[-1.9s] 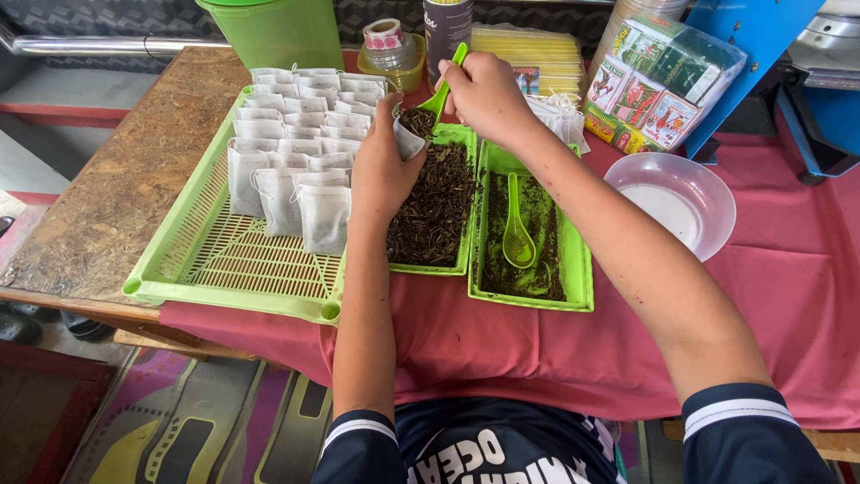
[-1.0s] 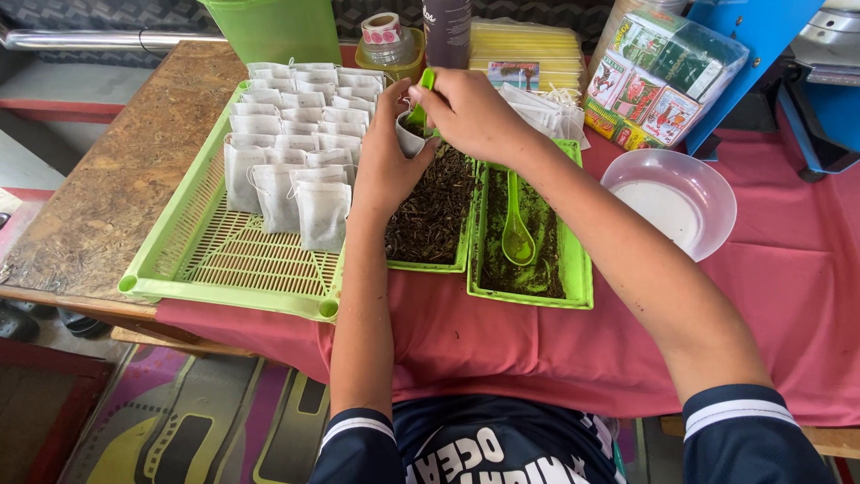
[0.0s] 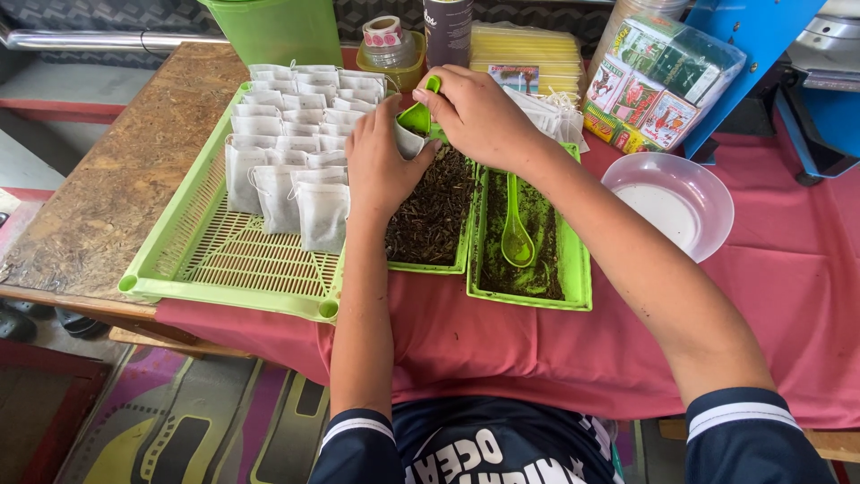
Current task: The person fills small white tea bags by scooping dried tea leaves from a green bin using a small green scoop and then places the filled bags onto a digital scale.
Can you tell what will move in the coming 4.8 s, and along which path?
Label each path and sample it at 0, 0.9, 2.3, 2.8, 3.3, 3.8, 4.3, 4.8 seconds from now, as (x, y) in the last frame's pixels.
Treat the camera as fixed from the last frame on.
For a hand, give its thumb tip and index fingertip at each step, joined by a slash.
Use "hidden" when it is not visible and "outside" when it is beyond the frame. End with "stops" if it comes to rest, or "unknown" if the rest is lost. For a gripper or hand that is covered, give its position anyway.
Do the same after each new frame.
small green plastic scoop: (418, 114) (416, 108) (434, 128) (438, 130) (448, 131) (476, 123) (460, 166) (460, 178)
left hand: (436, 145)/(402, 101) (428, 137)/(395, 125) (428, 151)/(404, 126) (430, 152)/(406, 127) (433, 156)/(410, 128) (423, 151)/(408, 131) (432, 151)/(406, 125) (414, 128)/(411, 122)
right hand: (418, 91)/(420, 103) (430, 96)/(422, 89) (502, 105)/(491, 125) (465, 144)/(465, 146) (470, 131)/(453, 111) (505, 107)/(491, 102) (479, 153)/(470, 151) (479, 147)/(481, 142)

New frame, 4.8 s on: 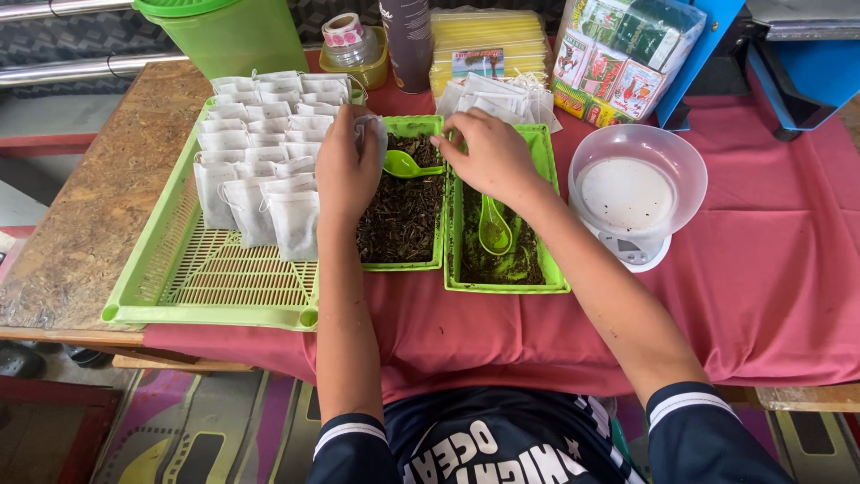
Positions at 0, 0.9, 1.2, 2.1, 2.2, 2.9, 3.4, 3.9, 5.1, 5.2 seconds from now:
white drawstring tea bag: (374, 136) (405, 122) (407, 128) (404, 109) (406, 105) (410, 110) (418, 114) (415, 165) stops
left hand: (374, 124)/(371, 119) (401, 134)/(398, 121) (405, 133)/(403, 124) (424, 145)/(403, 130) (422, 146)/(404, 134) (419, 146)/(400, 144) (355, 110)/(353, 87) (338, 110)/(345, 94) stops
right hand: (441, 137)/(444, 132) (411, 150)/(418, 123) (424, 127)/(422, 118) (419, 146)/(421, 140) (422, 141)/(423, 134) (421, 138)/(419, 124) (432, 131)/(434, 117) (430, 171)/(433, 154) (436, 167)/(436, 149) (438, 165)/(439, 148)

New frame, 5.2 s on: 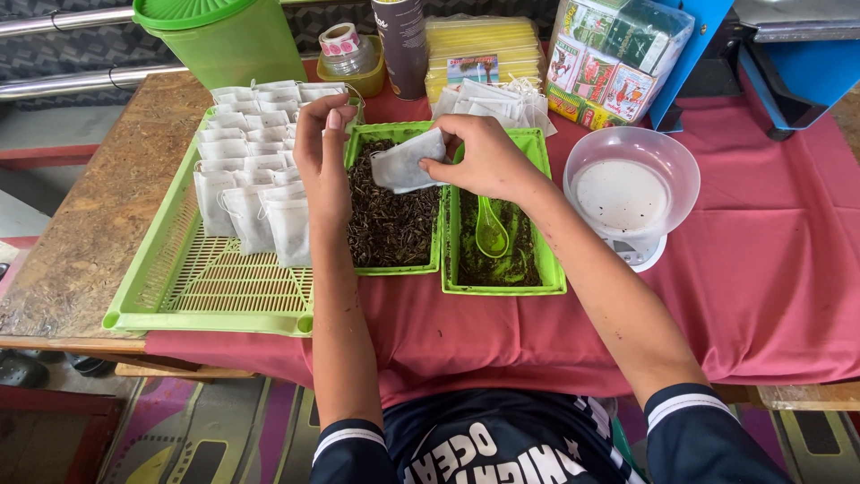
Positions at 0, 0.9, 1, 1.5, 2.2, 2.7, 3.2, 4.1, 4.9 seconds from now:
white drawstring tea bag: (408, 163) (414, 108) (414, 120) (398, 120) (407, 120) (419, 128) (414, 119) (409, 123) (664, 186)
left hand: (334, 111)/(343, 97) (387, 130)/(387, 111) (403, 140)/(395, 129) (379, 124)/(376, 127) (417, 152)/(400, 144) (410, 153)/(400, 149) (411, 155)/(397, 146) (414, 157)/(391, 160) (657, 225)/(639, 216)
right hand: (431, 166)/(432, 150) (416, 135)/(418, 120) (404, 147)/(412, 128) (417, 135)/(418, 133) (423, 126)/(421, 124) (425, 118)/(425, 115) (418, 120)/(422, 124) (447, 157)/(442, 101) (654, 302)/(648, 265)

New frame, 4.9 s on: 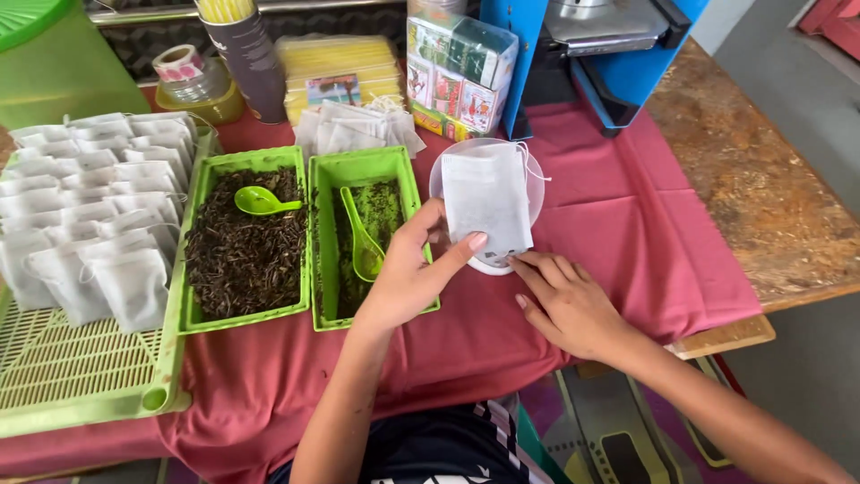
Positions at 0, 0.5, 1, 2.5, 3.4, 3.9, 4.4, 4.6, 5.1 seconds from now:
white drawstring tea bag: (485, 199) (481, 188) (495, 138) (474, 151) stops
left hand: (487, 236)/(473, 228) (482, 225)/(470, 215) (486, 180)/(466, 175) (471, 153)/(446, 103) (451, 173)/(450, 155) (421, 205)/(427, 155) (431, 239)/(434, 158) stops
right hand: (519, 300)/(512, 265) (518, 274)/(522, 268) (511, 108)/(515, 93) (511, 119)/(508, 104) (521, 115)/(514, 107) stops

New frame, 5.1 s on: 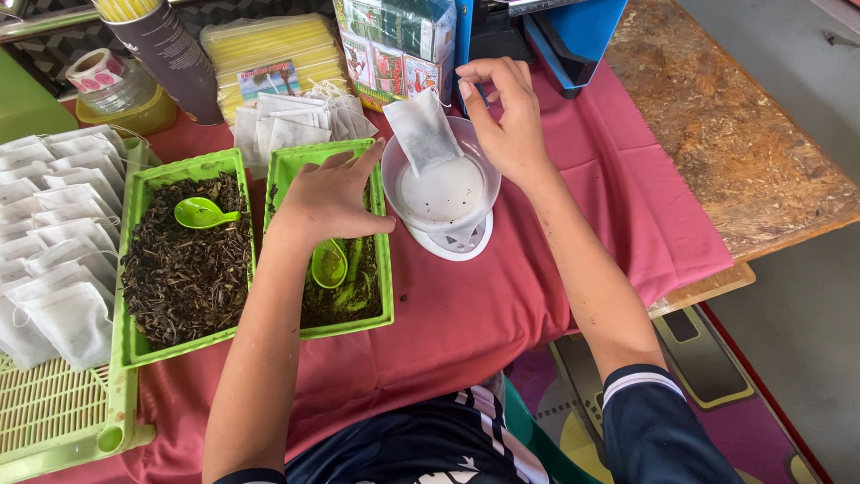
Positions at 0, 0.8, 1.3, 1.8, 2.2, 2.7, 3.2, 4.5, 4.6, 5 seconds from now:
white drawstring tea bag: (422, 130) (422, 130) (427, 131) (438, 119) (459, 106) (459, 95) (435, 89) (255, 156) (259, 151) (269, 152)
left hand: (390, 227)/(386, 139) (369, 183)/(366, 151) (404, 125)/(412, 99) (422, 112)/(427, 99) (434, 109)/(450, 77) (444, 144)/(441, 122) (437, 127)/(426, 130) (259, 165)/(250, 185) (261, 169)/(248, 190) (259, 169)/(251, 204)
right hand: (467, 87)/(458, 80) (466, 93)/(458, 81) (454, 98)/(448, 72) (464, 88)/(459, 65) (457, 110)/(459, 65) (453, 110)/(459, 84) (445, 123)/(449, 111) (294, 163)/(287, 161) (298, 163)/(293, 162) (306, 160)/(298, 153)

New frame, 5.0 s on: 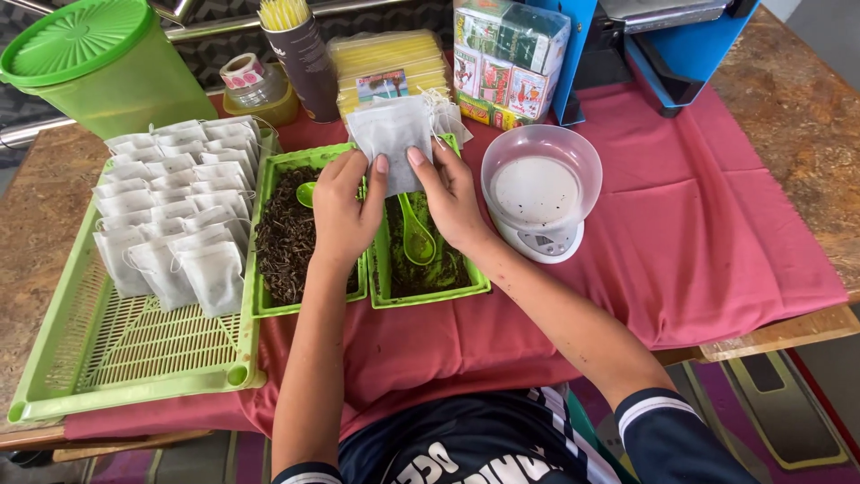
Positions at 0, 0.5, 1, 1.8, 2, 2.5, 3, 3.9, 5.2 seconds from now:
white drawstring tea bag: (394, 145) (396, 148) (397, 143) (384, 133) (391, 131) (386, 126) (378, 122) (399, 108) (393, 115)
left hand: (383, 159)/(369, 189) (400, 172)/(375, 185) (412, 181)/(378, 190) (402, 183)/(374, 184) (407, 182)/(372, 182) (395, 172)/(369, 159) (395, 169)/(363, 162) (369, 161)/(354, 128) (367, 160)/(363, 172)
right hand: (416, 156)/(408, 150) (414, 158)/(408, 155) (419, 150)/(412, 146) (408, 148)/(403, 158) (416, 148)/(414, 162) (403, 157)/(401, 156) (406, 160)/(402, 166) (408, 156)/(403, 154) (413, 156)/(399, 153)

